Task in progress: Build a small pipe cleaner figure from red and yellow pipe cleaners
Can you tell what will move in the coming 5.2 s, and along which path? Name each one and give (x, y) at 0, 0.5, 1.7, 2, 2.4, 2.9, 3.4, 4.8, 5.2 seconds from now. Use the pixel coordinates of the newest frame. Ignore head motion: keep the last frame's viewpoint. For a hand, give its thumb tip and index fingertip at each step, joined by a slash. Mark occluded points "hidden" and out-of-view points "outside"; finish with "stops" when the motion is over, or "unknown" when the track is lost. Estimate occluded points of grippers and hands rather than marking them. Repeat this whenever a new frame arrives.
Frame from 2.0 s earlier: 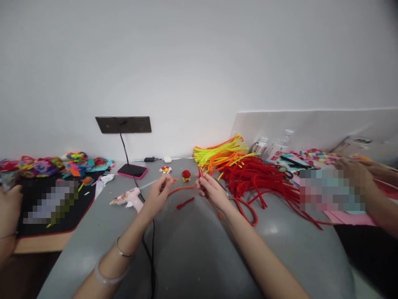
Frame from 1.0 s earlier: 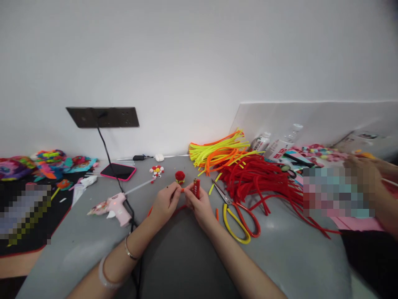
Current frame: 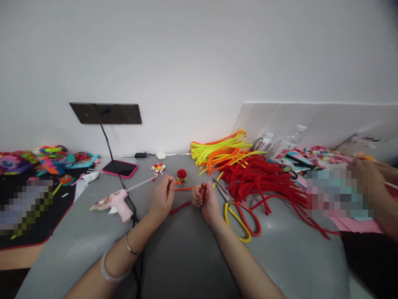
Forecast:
red lighter: (203, 192) (198, 191) (208, 185) (213, 184) (210, 186) (214, 187) (226, 183) (231, 186) (223, 186)
long orange pipe cleaner: (173, 190) (173, 190) (171, 191) (164, 189) (167, 195) (161, 190) (163, 181) stops
short orange pipe cleaner piece: (190, 189) (189, 189) (195, 183) (201, 181) (197, 185) (202, 185) (214, 179) (215, 183) (208, 186)
short orange pipe cleaner piece: (218, 214) (218, 214) hidden hidden hidden hidden hidden (210, 220) (192, 195)
left hand: (174, 182)/(176, 187) (174, 181)/(176, 187) (172, 189)/(175, 189) (164, 191)/(166, 192) (171, 193)/(170, 188) (163, 190)/(165, 186) (179, 207)/(185, 203) (206, 217)/(208, 219) (191, 200)/(191, 203)
right hand: (207, 181)/(201, 198) (200, 181)/(198, 199) (195, 183)/(196, 185) (201, 180)/(202, 183) (197, 185)/(198, 187) (202, 189)/(201, 191) (216, 181)/(216, 185) (218, 184)/(217, 185) (209, 186)/(209, 188)

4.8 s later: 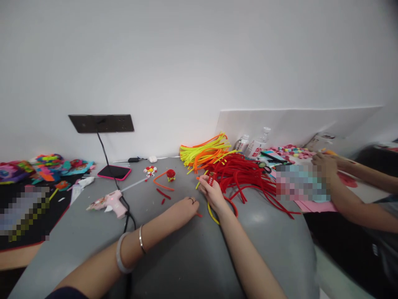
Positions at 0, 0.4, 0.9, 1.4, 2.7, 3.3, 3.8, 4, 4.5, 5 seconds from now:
red lighter: (211, 179) (205, 180) (186, 181) stops
short orange pipe cleaner piece: (198, 179) (192, 181) (174, 184) (177, 183) (174, 186) (173, 187) (174, 187) (176, 186) (177, 185) (176, 188)
short orange pipe cleaner piece: (199, 215) (181, 193) (171, 185) (172, 188) (170, 186) (170, 188) (171, 188) (170, 188) (173, 193) (174, 194)
left hand: (193, 210)/(195, 212) (179, 194)/(179, 197) (168, 189)/(171, 188) (168, 189)/(172, 186) (169, 183)/(173, 184) (171, 186)/(171, 187) (171, 187)/(174, 186) (171, 186)/(170, 186) (175, 192)/(171, 189) (176, 194)/(175, 192)
right hand: (200, 178)/(201, 181) (192, 181)/(194, 183) (174, 182)/(177, 184) (176, 182)/(179, 185) (174, 184)/(177, 188) (173, 185)/(177, 189) (173, 185)/(177, 189) (176, 184)/(178, 187) (177, 183)/(179, 186) (174, 187)/(177, 190)

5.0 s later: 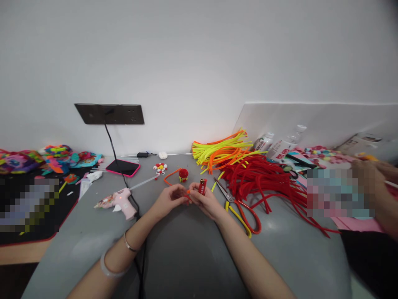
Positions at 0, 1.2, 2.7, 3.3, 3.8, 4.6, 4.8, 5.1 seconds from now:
short orange pipe cleaner piece: (187, 198) (186, 195) (186, 197) (187, 198) (185, 193) (184, 192) stops

